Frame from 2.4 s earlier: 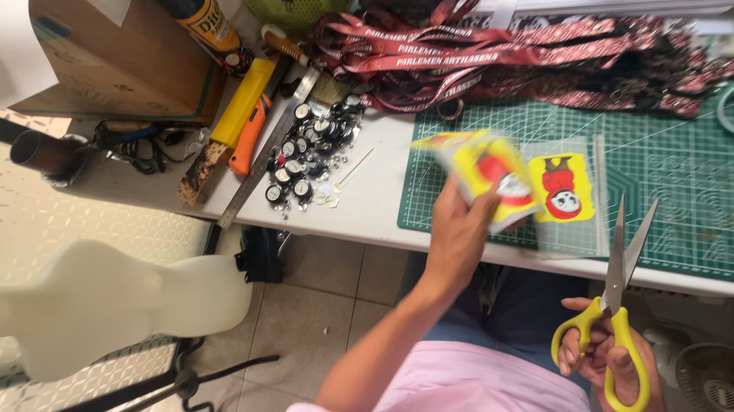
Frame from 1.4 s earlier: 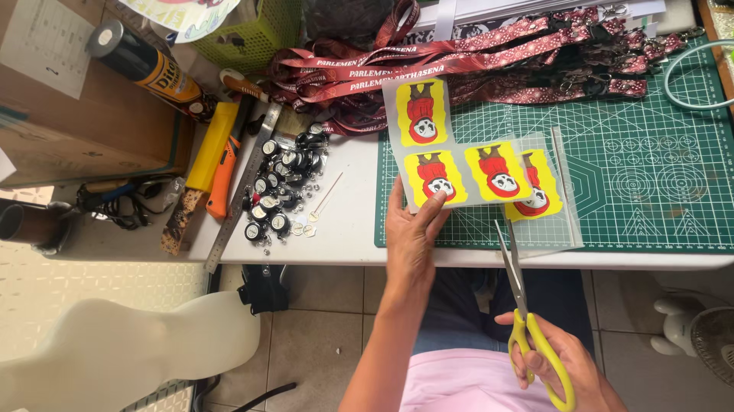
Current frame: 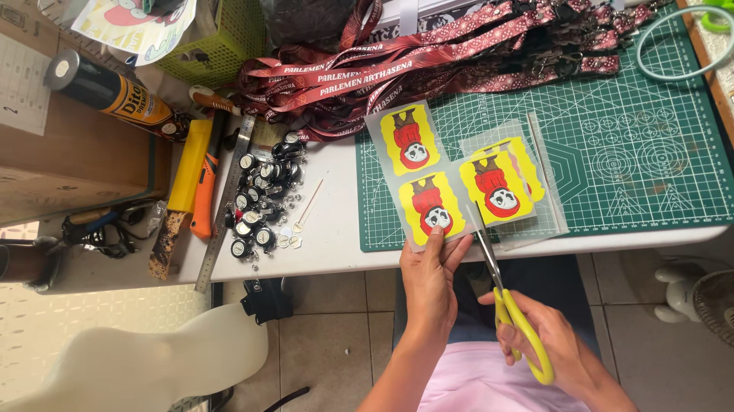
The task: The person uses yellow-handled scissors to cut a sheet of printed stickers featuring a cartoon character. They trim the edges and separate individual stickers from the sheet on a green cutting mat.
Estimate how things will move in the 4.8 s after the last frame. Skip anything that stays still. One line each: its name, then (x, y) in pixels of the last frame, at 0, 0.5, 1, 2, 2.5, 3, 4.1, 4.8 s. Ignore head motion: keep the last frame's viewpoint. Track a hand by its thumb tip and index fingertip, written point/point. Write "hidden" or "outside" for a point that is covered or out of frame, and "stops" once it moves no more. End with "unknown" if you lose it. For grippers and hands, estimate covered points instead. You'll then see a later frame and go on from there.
yellow-handled scissors: (500, 292) (496, 287) (494, 287) (493, 275) (489, 269) (485, 266) (479, 259) (492, 252)
cartoon sticker sheet piece: (438, 183) (438, 191) (437, 191) (442, 192) (440, 195) (439, 198) (439, 199) (408, 196)
left hand: (436, 225)/(439, 215) (437, 237)/(440, 224) (435, 238)/(440, 226) (442, 242)/(448, 231) (440, 246)/(448, 234) (444, 251)/(453, 244) (444, 253)/(452, 254) (413, 253)/(418, 244)
right hand: (498, 327)/(485, 303) (484, 321)/(479, 297) (484, 321)/(480, 307) (487, 309)/(475, 297) (484, 301)/(473, 292) (477, 291)/(469, 290) (470, 278)/(459, 288) (490, 281)/(471, 272)

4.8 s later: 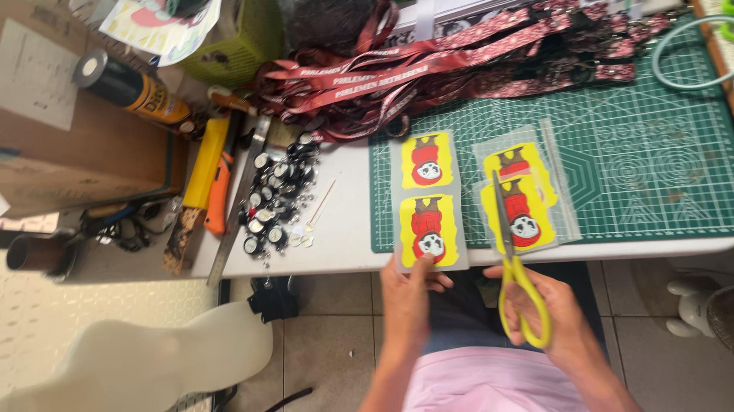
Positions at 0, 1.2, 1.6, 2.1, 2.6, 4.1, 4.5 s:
yellow-handled scissors: (510, 256) (473, 303) (470, 288) (472, 284) (473, 283) (474, 276) (473, 271)
cartoon sticker sheet piece: (427, 197) (415, 199) (434, 208) (444, 213) (444, 212) (439, 218) (443, 220)
left hand: (430, 254)/(436, 246) (358, 219)/(370, 211) (374, 228)/(387, 220) (380, 231)/(393, 223) (380, 231)/(393, 223) (384, 234)/(398, 231) (387, 236)/(401, 233)
right hand: (508, 285)/(488, 276) (485, 341)/(468, 314) (476, 330)/(460, 297) (472, 320)/(462, 292) (476, 323)/(463, 291) (471, 309)/(465, 293) (471, 307)/(464, 290)

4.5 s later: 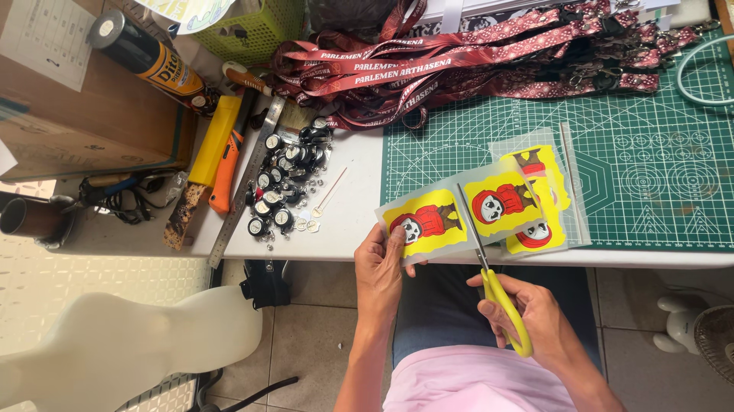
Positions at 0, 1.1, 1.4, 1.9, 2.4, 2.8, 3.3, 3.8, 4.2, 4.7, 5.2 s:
yellow-handled scissors: (485, 268) (489, 261) (550, 272) (666, 184) (661, 181) (661, 181) (661, 181) (661, 181) (661, 181) (677, 185) (680, 214)
cartoon sticker sheet piece: (461, 213) (471, 224) (421, 222) (466, 206) (416, 189) (424, 179) (420, 189) stops
red-hooded character sticker: hidden hidden (517, 212) (517, 212) (494, 227) (521, 214) (585, 170) (485, 194) (434, 187) (428, 174) (452, 182)
left hand: (399, 226)/(413, 224) (407, 233)/(419, 236) (389, 229)/(401, 226) (439, 192)/(432, 175) (420, 160)/(420, 146) (417, 152)/(421, 126) (471, 228)/(448, 188) (465, 211)/(473, 188) (408, 190)/(417, 177) (409, 172)/(414, 167) (440, 196)/(443, 185)
right hand: (477, 304)/(470, 287) (476, 296)/(471, 276) (522, 288)/(538, 248) (669, 226)/(696, 194) (501, 265)/(499, 229) (544, 245)/(538, 225) (615, 194)/(623, 189) (494, 243)/(490, 213) (655, 216)/(658, 200) (685, 229)/(713, 205) (678, 269)/(661, 242)

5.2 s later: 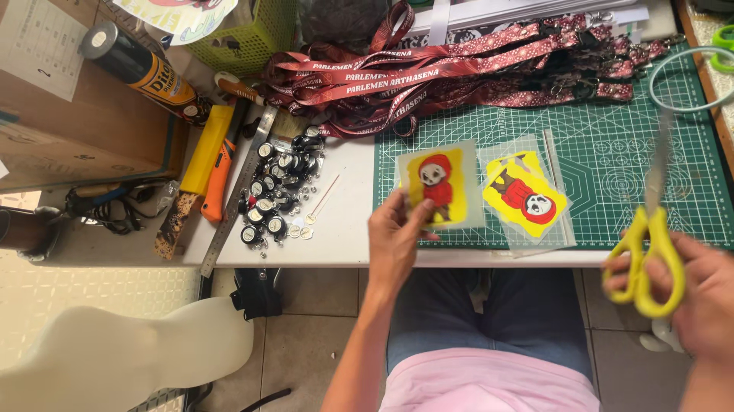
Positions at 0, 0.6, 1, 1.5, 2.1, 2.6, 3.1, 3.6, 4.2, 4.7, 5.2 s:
yellow-handled scissors: (651, 213) (535, 282) (525, 275) (526, 273) (525, 275) (528, 271) (530, 264) (527, 263) (565, 261) (625, 268) (636, 258)
red-hooded character sticker: (439, 187) (462, 177) (473, 189) (474, 191) (469, 192) (479, 199) (482, 210) (481, 218) (413, 185) (425, 185) (425, 185)
left hand: (428, 201)/(430, 190) (446, 200)/(449, 201) (459, 211)/(463, 201) (463, 212)/(468, 208) (458, 212)/(463, 217) (466, 217)/(471, 209) (471, 225)/(476, 221) (471, 232)/(475, 226) (409, 197)/(405, 182) (479, 213)/(450, 199) (541, 255)/(536, 227)
right hand: (652, 265)/(636, 241) (539, 334)/(508, 280) (524, 322)/(502, 276) (522, 320)/(503, 276) (508, 311)/(503, 285) (511, 305)/(508, 282) (511, 300)/(507, 281) (511, 291)/(504, 279) (551, 292)/(540, 277) (601, 300)/(586, 275) (598, 285)/(595, 265)

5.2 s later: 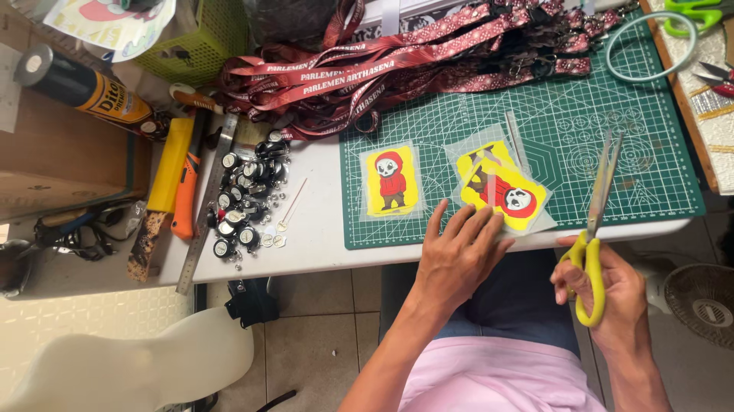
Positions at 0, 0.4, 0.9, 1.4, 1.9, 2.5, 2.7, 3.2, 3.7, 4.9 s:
yellow-handled scissors: (592, 236) (590, 228) (552, 193) (639, 163) (557, 253) (521, 226) (498, 231) (484, 249) (489, 251) (504, 226)
red-hooded character sticker: (502, 195) (502, 195) (495, 212) (566, 163) (500, 308) (384, 183) stops
thin translucent backing strip: (491, 195) (493, 209) (491, 233) (498, 202) (486, 213) (486, 213) (486, 213) (486, 213) (486, 213) hidden
left hand: (504, 242)/(496, 214) (483, 236)/(483, 224) (479, 256)/(480, 246) (491, 236)/(493, 216) (489, 282)/(492, 252) (360, 177)/(350, 161) (359, 179)/(347, 168) (380, 196)/(373, 181) (411, 202)/(409, 184) (480, 257)/(468, 213)
right hand: (562, 265)/(559, 245) (557, 255)/(565, 234) (526, 226)/(552, 200) (589, 191)/(631, 169) (554, 298)/(547, 253) (525, 248)/(535, 212) (521, 252)/(519, 217) (516, 265)/(500, 225) (519, 256)/(509, 231) (503, 250)/(514, 216)

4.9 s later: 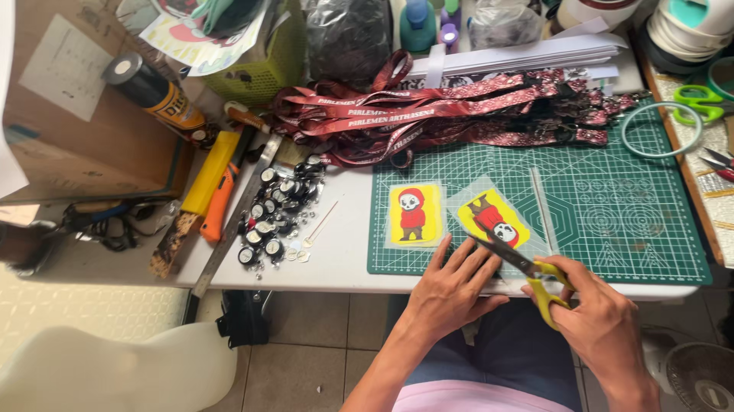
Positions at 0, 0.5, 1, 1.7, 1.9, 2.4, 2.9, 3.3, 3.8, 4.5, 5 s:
yellow-handled scissors: (532, 271) (517, 283) (532, 284) (557, 283) (576, 256) (592, 242) (568, 244) (629, 232) (617, 231) (651, 239) (522, 297)
cartoon sticker with wide translucent margin: (493, 222) (493, 222) (493, 222) (493, 222) (511, 226) (503, 209) (459, 168) (506, 241) (521, 292) (524, 265) (444, 187)
thin translucent backing strip: hidden hidden hidden hidden (547, 285) (536, 213) (562, 179) (611, 184) stops
left hand: (506, 299)/(498, 254) (498, 286)/(496, 256) (503, 285)/(500, 254) (507, 296)/(498, 256) (505, 295)/(501, 256) (506, 227)/(504, 221) (412, 172)/(423, 167) (461, 209)/(471, 213) (538, 281)/(569, 311) (530, 273)/(522, 255) (448, 195)/(440, 180)
right hand: (528, 294)/(543, 263) (529, 305)/(531, 271) (550, 297)/(548, 268) (574, 294)/(577, 269) (569, 274)/(592, 255) (568, 268)/(611, 241) (554, 265)/(553, 251) (587, 254)/(600, 235) (573, 264)/(589, 236) (580, 256)/(611, 236) (519, 344)/(501, 306)

